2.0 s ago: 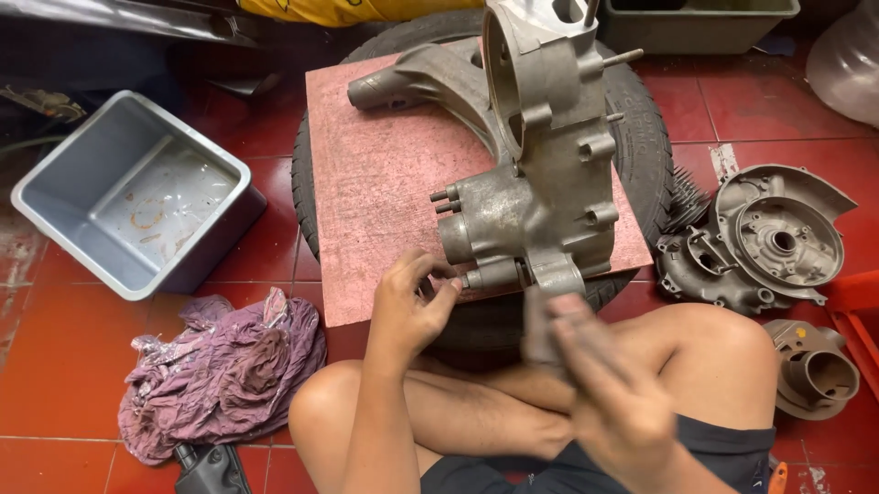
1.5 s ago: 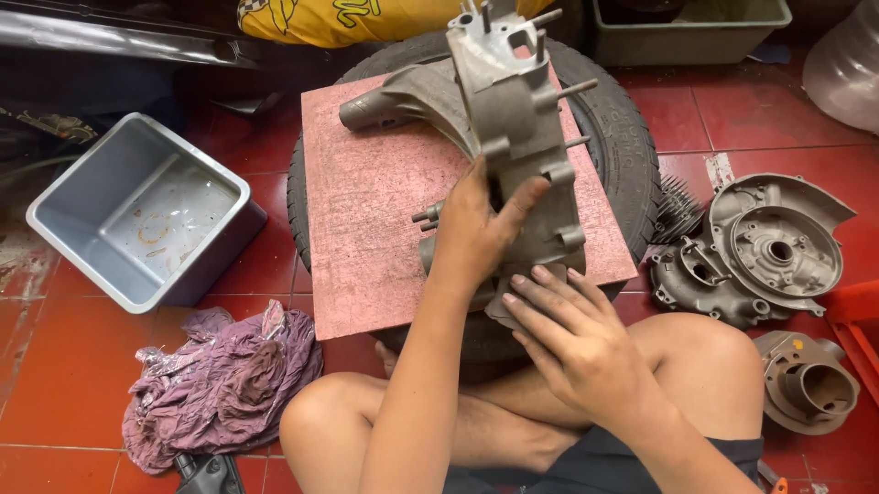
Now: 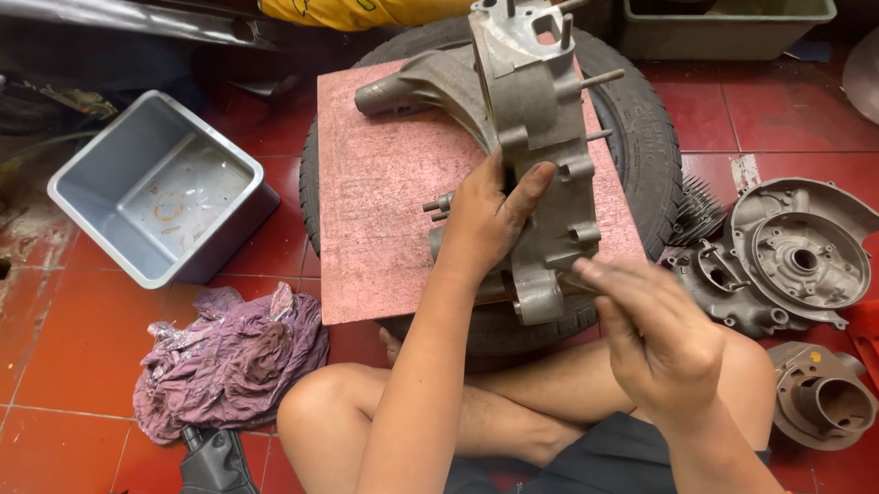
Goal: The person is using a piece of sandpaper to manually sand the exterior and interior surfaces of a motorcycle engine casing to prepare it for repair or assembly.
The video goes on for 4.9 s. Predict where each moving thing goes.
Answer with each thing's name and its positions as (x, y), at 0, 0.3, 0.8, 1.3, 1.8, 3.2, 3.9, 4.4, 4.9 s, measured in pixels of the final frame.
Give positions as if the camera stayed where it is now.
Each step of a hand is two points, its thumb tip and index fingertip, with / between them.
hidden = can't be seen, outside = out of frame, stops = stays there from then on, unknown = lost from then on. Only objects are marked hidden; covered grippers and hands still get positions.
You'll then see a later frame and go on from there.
folded brown sandpaper: (577, 279) (529, 307) (580, 305) (567, 284) (571, 296) (556, 262) (591, 293) (568, 288) (577, 306)
left hand: (548, 172)/(535, 164) (549, 174)/(536, 163) (558, 164)/(537, 169) (543, 161)/(524, 165) (545, 164)/(522, 167) stops
right hand: (593, 296)/(588, 271) (550, 339)/(536, 317) (591, 325)/(586, 299) (573, 313)/(554, 298) (591, 327)/(575, 309) (582, 288)/(573, 270) (619, 306)/(616, 293) (568, 303)/(573, 306) (570, 324)/(584, 302)

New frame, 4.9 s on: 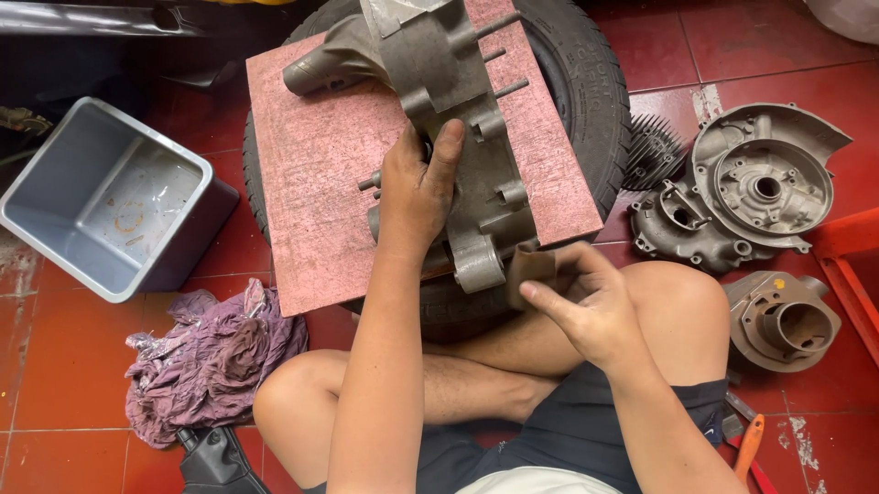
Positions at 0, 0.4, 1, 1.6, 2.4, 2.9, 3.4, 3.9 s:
folded brown sandpaper: (530, 272) (497, 231) (499, 246) (501, 241) (496, 237) (480, 219) (498, 244) (493, 233)
left hand: (461, 128)/(452, 140) (458, 128)/(450, 140) (459, 123)/(452, 138) (456, 124)/(451, 135) (450, 131)/(446, 128) (440, 131)/(446, 124) (437, 129)/(447, 125) (450, 127)/(447, 131)
right hand: (524, 290)/(537, 266) (505, 241)/(511, 236) (505, 246)/(516, 254) (502, 239)/(513, 246) (500, 237)/(507, 241) (496, 225)/(497, 227) (506, 251)/(511, 253) (499, 237)/(502, 240)

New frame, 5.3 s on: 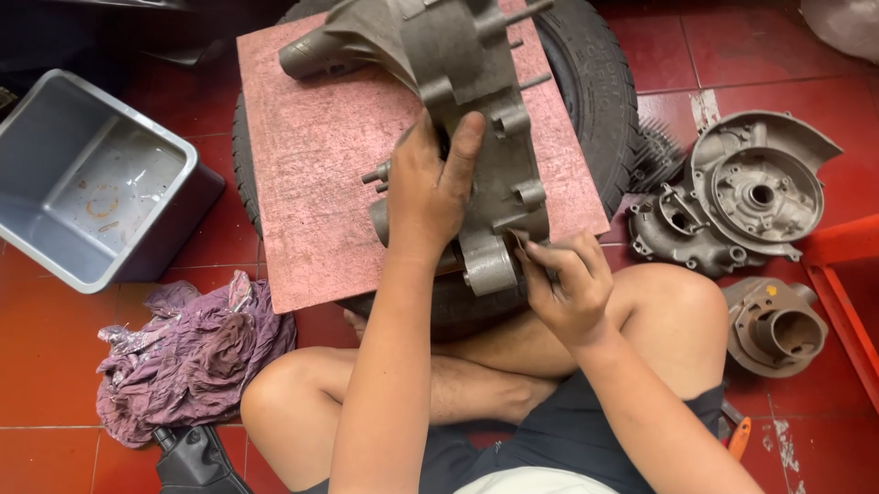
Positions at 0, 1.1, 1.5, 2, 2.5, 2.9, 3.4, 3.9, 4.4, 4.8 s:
folded brown sandpaper: (518, 243) (517, 242) (514, 241) (515, 245) (491, 214) (497, 216) (488, 214) (512, 237) (520, 258) (516, 253)
left hand: (488, 120)/(471, 127) (489, 123)/(473, 138) (489, 120)/(469, 143) (486, 125)/(467, 148) (488, 122)/(468, 140) (482, 124)/(469, 131) (483, 120)/(470, 125) (484, 123)/(470, 135) stops
right hand: (522, 243)/(527, 247) (518, 242)/(526, 246) (518, 242)/(526, 244) (521, 248)/(526, 253) (504, 213)/(510, 218) (504, 218)/(510, 221) (497, 216)/(505, 219) (516, 241)/(523, 241) (521, 262)/(529, 265) (520, 258)/(529, 258)

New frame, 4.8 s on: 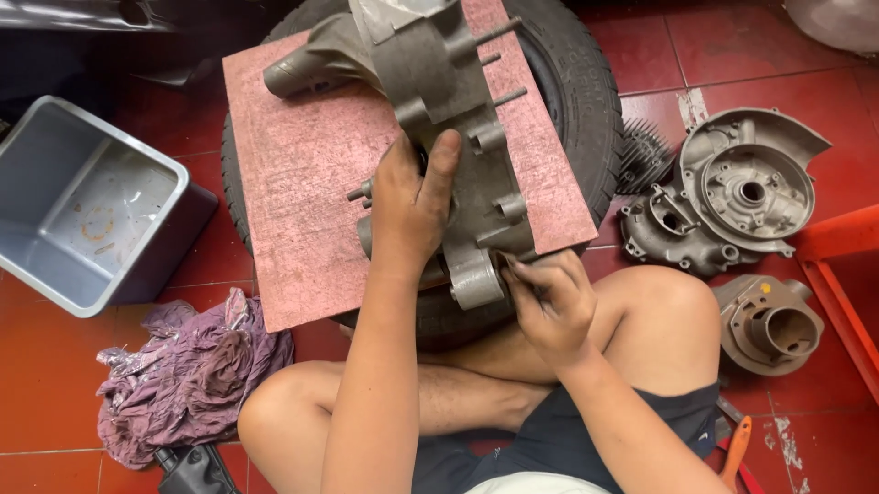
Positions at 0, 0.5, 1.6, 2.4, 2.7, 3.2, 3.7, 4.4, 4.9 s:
large grey engine casing with studs: (452, 125) (463, 123) (449, 126) (465, 133) (459, 139) (444, 152) (445, 166) (494, 137) (458, 137)
folded brown sandpaper: (503, 262) (512, 256) (550, 229) (539, 250) (527, 264) (547, 243) (496, 103) (587, 129) (561, 151)
left hand: (461, 138)/(450, 151) (470, 140)/(457, 147) (453, 143)/(444, 147) (527, 263)/(470, 253) (505, 282)/(448, 246) (474, 292)/(420, 255) (495, 305)/(400, 289) (430, 269)/(393, 179) (351, 192)/(331, 165)
right hand: (507, 268)/(516, 267) (513, 258)/(521, 262) (550, 222)/(566, 231) (540, 245)/(531, 241) (527, 265)/(523, 262) (567, 229)/(557, 229) (491, 77)/(494, 91) (583, 126)/(593, 122) (545, 144)/(556, 150)

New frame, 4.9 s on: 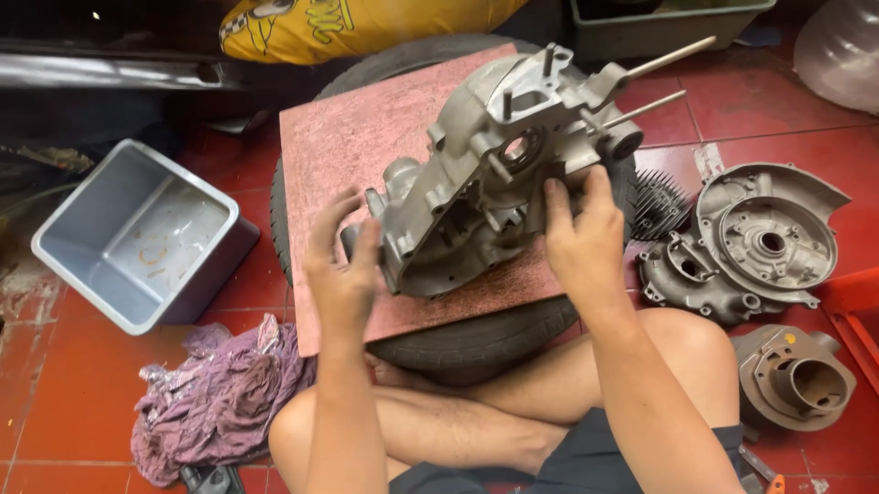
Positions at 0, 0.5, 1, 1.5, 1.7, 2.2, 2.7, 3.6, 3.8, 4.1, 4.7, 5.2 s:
large grey engine casing with studs: (474, 176) (476, 170) (468, 170) (444, 183) (442, 174) (451, 166) (445, 165) (449, 164) stops
folded brown sandpaper: (566, 189) (515, 251) (459, 265) (411, 158) (416, 164) (427, 156) (427, 157) (434, 166) (436, 168) (438, 171) (429, 160) (413, 174)
left hand: (378, 220)/(363, 197) (410, 209)/(414, 182) (387, 212)/(401, 184) (373, 229)/(363, 165) (376, 225)/(376, 164) (406, 211)/(411, 181) (417, 215)/(415, 168) (416, 216)/(414, 176) (417, 213)/(412, 177) (410, 215)/(411, 177) (413, 212)/(413, 178) (414, 215)/(402, 164)
right hand: (551, 183)/(561, 189) (526, 255)/(535, 251) (456, 264)/(467, 249) (420, 154)/(421, 150) (452, 194)/(426, 155) (493, 269)/(441, 154) (503, 217)/(422, 166) (484, 203)/(441, 163) (489, 191)/(447, 169) (486, 196)/(459, 176) (470, 204)/(431, 159) (445, 158)/(421, 118)

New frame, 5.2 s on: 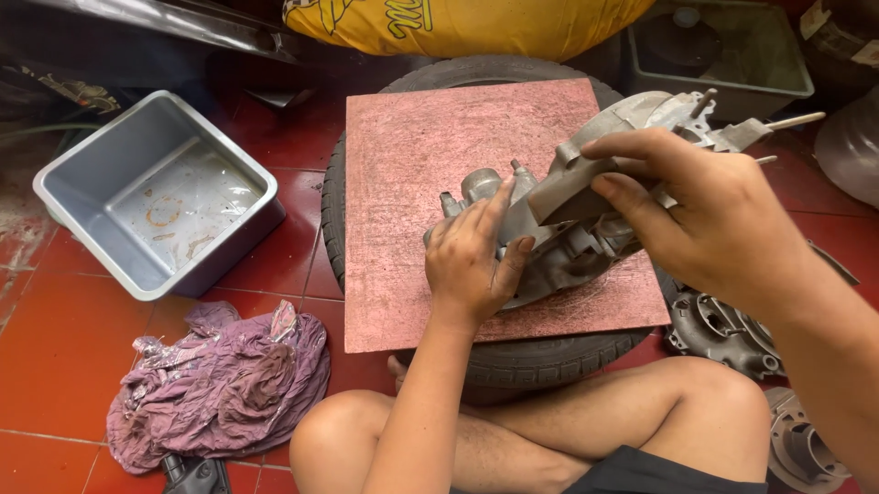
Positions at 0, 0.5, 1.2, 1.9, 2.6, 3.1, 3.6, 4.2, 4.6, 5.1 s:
folded brown sandpaper: (566, 198) (538, 205) (557, 200) (537, 210) (545, 189) (525, 205) hidden hidden hidden hidden
left hand: (527, 234)/(510, 181) (516, 227)/(518, 189) (524, 227)/(510, 197) (515, 230)/(506, 197) (507, 246)/(507, 198) (497, 249)/(470, 179) (485, 246)/(491, 187) (478, 243)/(489, 185) (482, 255)/(486, 190) (495, 263)/(485, 187)
right hand: (605, 190)/(595, 148) (562, 234)/(550, 200) (586, 202)/(572, 168) (581, 232)/(566, 196) (546, 202)/(575, 196) (515, 229)/(539, 198) (523, 244)/(539, 201) (551, 241)/(526, 218) (514, 245)/(516, 209) (534, 265)/(536, 236)

